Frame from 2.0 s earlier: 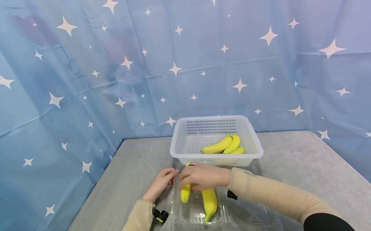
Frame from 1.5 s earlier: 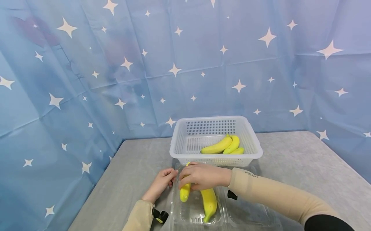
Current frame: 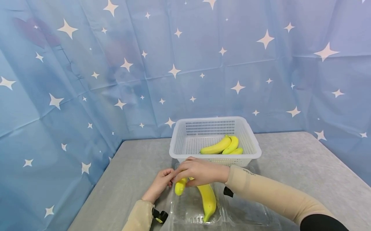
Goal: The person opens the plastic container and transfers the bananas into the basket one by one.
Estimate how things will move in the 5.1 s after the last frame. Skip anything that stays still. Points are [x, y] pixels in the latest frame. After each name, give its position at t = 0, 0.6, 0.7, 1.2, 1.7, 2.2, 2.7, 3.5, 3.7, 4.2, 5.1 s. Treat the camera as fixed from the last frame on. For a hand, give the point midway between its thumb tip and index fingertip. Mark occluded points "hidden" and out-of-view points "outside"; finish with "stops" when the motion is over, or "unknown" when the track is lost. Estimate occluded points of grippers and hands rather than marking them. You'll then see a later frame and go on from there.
yellow banana: [183, 182] [182, 180] [182, 179] [181, 171] [182, 160] [185, 147] [186, 140] [187, 135] [188, 134] [189, 132] [189, 130]
right hand: [184, 186] [184, 182] [184, 181] [184, 174] [185, 163] [188, 151] [189, 144] [191, 138] [191, 137] [192, 134] [193, 132]

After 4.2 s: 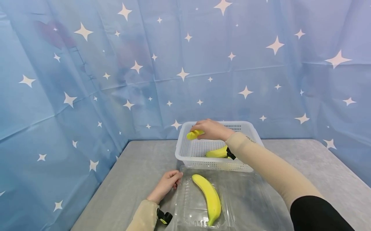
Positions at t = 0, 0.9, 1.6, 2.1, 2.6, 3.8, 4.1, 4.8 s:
yellow banana: [195, 134] [196, 132] [196, 135] [197, 136] [201, 137] [205, 143] [206, 145] [209, 148]
right hand: [198, 137] [199, 134] [199, 137] [201, 138] [205, 138] [210, 145] [211, 147] [213, 148]

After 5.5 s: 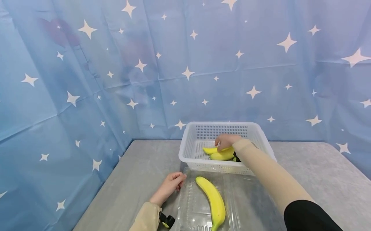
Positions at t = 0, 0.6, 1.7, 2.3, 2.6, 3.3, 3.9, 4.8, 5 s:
right hand: [221, 148] [215, 141] [206, 204] [215, 211] [217, 212] [218, 214] unknown

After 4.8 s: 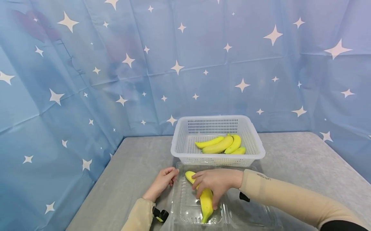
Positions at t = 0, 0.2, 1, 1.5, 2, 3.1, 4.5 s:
yellow banana: [206, 195] [206, 195] [206, 195] [206, 194] [206, 194] [205, 193] [204, 186]
right hand: [210, 205] [210, 205] [210, 205] [210, 205] [210, 204] [209, 204] [209, 197]

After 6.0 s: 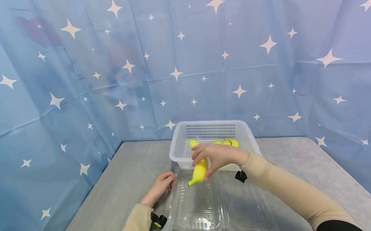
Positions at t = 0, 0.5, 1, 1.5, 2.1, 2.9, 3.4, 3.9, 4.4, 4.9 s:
yellow banana: [201, 164] [200, 157] [199, 148] [197, 145] [196, 143] [195, 142] [195, 140] [196, 139] [196, 140] [197, 142]
right hand: [204, 174] [202, 166] [201, 155] [199, 153] [198, 149] [198, 145] stops

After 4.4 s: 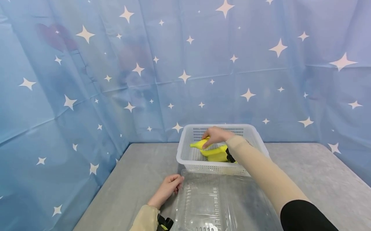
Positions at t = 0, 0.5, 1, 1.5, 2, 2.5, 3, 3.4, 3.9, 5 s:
yellow banana: [203, 142] [204, 145] [204, 147] [205, 151] [205, 152] [203, 154] [202, 152] [198, 152] stops
right hand: [206, 144] [206, 147] [206, 149] [207, 151] [208, 152] [206, 155] [205, 155] [204, 153] [206, 147] [247, 131]

